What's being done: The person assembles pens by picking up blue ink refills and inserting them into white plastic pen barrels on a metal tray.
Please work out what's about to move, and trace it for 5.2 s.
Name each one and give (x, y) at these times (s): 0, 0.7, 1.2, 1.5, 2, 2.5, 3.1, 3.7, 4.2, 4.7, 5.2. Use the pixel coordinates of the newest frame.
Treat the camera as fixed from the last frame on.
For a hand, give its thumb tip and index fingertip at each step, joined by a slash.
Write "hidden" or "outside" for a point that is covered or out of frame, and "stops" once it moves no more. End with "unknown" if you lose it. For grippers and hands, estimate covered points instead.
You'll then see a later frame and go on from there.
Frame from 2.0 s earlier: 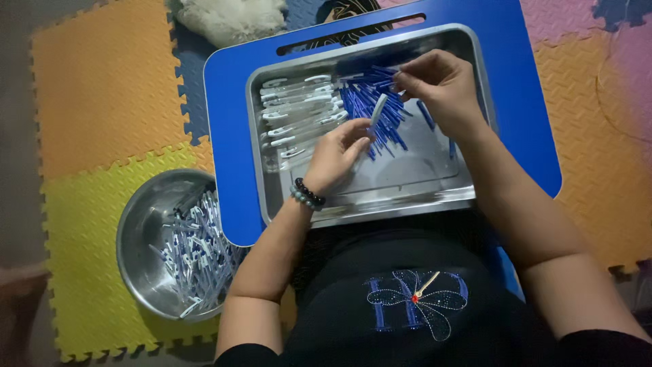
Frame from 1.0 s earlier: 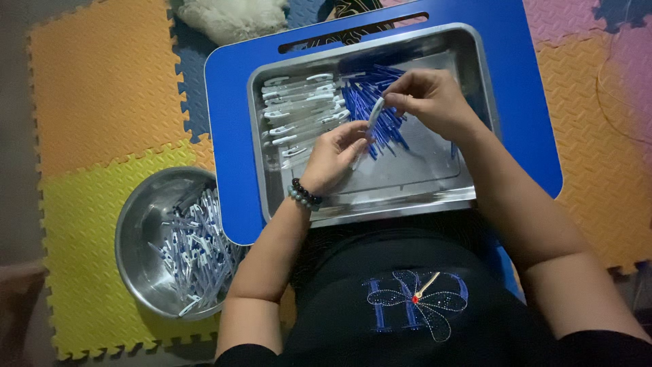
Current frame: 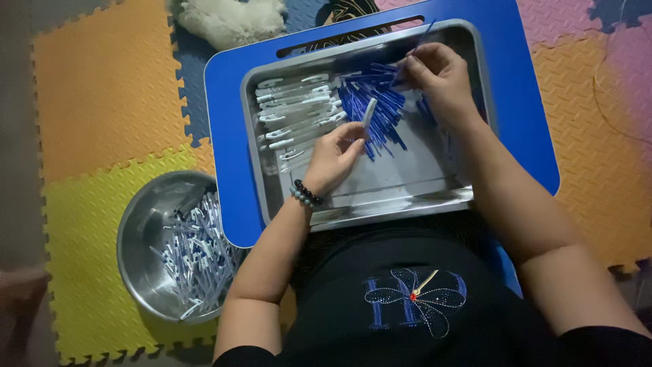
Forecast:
clear pen barrel with white clip: (365, 124) (366, 125) (364, 123) (357, 117) (349, 109) (347, 117) (362, 127) (370, 130) (371, 126) (381, 120) (382, 122)
blue ink refill: (414, 50) (388, 72) hidden hidden hidden hidden hidden hidden hidden hidden hidden
left hand: (364, 143)/(369, 127) (364, 141)/(369, 127) (362, 140)/(367, 125) (358, 133)/(361, 117) (351, 125)/(348, 108) (356, 133)/(322, 81) (367, 145)/(364, 111) (369, 149)/(372, 117) (367, 144)/(372, 124) (375, 135)/(378, 117) (374, 138)/(376, 118)
right hand: (408, 63)/(407, 58) (384, 88)/(391, 55) (402, 70)/(397, 72) (413, 110)/(421, 106) (414, 110)/(421, 107) (397, 98)/(390, 76) (392, 94)/(383, 71) (392, 85)/(391, 66) (395, 78)/(397, 79) (408, 74)/(406, 76) (403, 87)/(404, 92)

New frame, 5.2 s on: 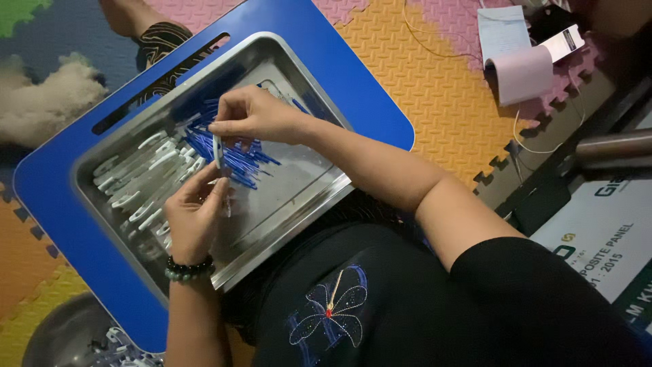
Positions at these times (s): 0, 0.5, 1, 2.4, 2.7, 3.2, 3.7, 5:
clear pen barrel with white clip: (220, 167) (215, 174) (215, 170) (30, 286) hidden hidden hidden hidden
clear pen barrel with white clip: hidden hidden hidden (184, 227) (184, 227) (184, 227) (187, 212) (196, 181)
left hand: (226, 182)/(218, 162) (222, 188)/(213, 169) (223, 185)/(225, 168) (67, 301)/(34, 285) outside (152, 246)/(149, 237) (195, 219)/(197, 201) (209, 187)/(187, 160)
right hand: (211, 131)/(218, 132) (205, 140)/(215, 140) (208, 134)/(212, 140) (252, 107)/(256, 102) (248, 141)/(253, 141) (238, 150)/(237, 146) (233, 142)/(219, 133) (185, 143)/(183, 137)

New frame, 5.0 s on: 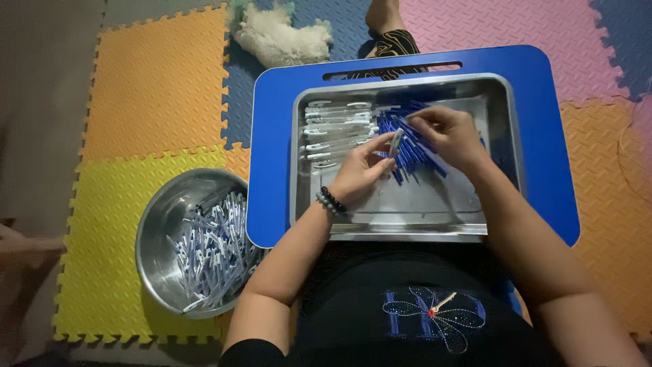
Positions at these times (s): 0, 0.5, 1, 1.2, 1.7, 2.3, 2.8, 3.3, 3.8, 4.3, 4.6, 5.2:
left hand: (392, 160)/(395, 132) (390, 160)/(390, 129) (391, 161)/(393, 132) (391, 161)/(391, 133) (391, 162)/(393, 133) (395, 164)/(400, 137) (391, 160)/(398, 132) (397, 155)/(397, 128) (396, 164)/(401, 139) (399, 163)/(403, 137) (398, 164)/(402, 137) (400, 168)/(408, 153)
right hand: (409, 120)/(409, 116) (425, 134)/(430, 127) (428, 143)/(430, 137) (427, 144)/(428, 138) (419, 145)/(423, 136) (428, 106)/(428, 103) (453, 120)/(456, 105) (464, 155)/(463, 144) (447, 118)/(446, 101) (434, 105)/(437, 89) (435, 98)/(439, 89) (425, 113)/(424, 108)

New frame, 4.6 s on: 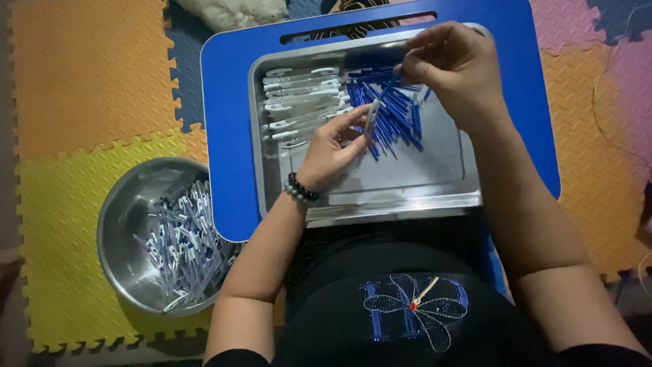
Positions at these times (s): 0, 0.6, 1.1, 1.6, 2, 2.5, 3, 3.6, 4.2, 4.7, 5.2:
left hand: (370, 139)/(372, 108) (372, 143)/(380, 125) (370, 143)/(379, 123) (369, 139)/(376, 122) (367, 138)/(373, 122) (364, 133)/(370, 122) (363, 134)/(370, 125) (331, 132)/(331, 101) (168, 209)/(157, 196) (286, 160)/(298, 145) (312, 159)/(308, 150)
right hand: (406, 59)/(410, 47) (395, 77)/(393, 72) (394, 80)/(400, 80) (394, 87)/(387, 84) (389, 89)/(390, 92) (391, 83)/(389, 85) (391, 83)/(398, 98) (397, 85)/(395, 84) (404, 102)/(402, 101) (429, 99)/(430, 94) (431, 96)/(424, 88)

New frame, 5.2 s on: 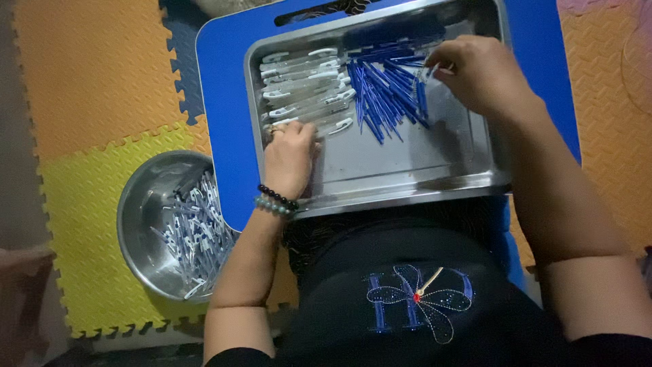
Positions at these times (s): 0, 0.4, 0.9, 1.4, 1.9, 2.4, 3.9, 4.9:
clear pen barrel with white clip: (322, 131) (380, 103) (373, 106) (355, 96) (362, 102) (367, 104) (367, 104) (375, 111)
left hand: (315, 146)/(310, 136) (374, 126)/(379, 104) (368, 126)/(374, 105) (353, 117)/(356, 96) (361, 120)/(366, 101) (361, 125)/(368, 105) (364, 126)/(371, 105) (369, 133)/(378, 113)
right hand: (437, 70)/(429, 63) (401, 51)/(403, 35) (386, 71)/(387, 61) (381, 68)/(386, 67) (397, 15)/(398, 5) outside (411, 72)/(402, 65) (403, 53)/(397, 50)

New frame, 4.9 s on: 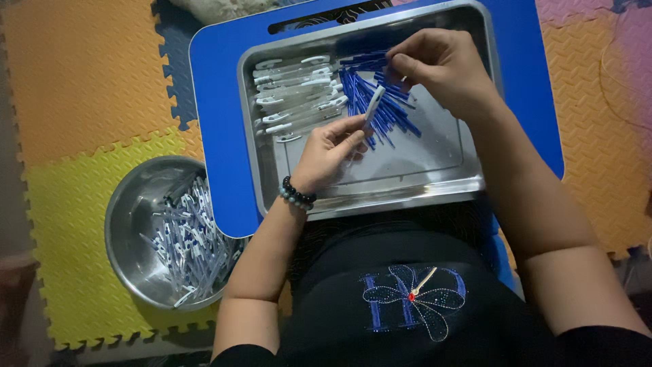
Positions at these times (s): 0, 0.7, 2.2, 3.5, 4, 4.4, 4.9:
clear pen barrel with white clip: hidden hidden (309, 129) (362, 121) (363, 121) (354, 119) (340, 108)
left hand: (362, 137)/(370, 118) (359, 135)/(367, 117) (180, 162)/(170, 150) (365, 131)/(369, 112) (363, 133)/(366, 112) (362, 133)/(360, 108) (342, 117)/(341, 97)
right hand: (394, 61)/(389, 58) (389, 78)/(380, 79) (410, 92)/(413, 90) (372, 99)/(369, 86) (387, 94)/(381, 87) (427, 50)/(426, 52) (379, 68)/(385, 66)

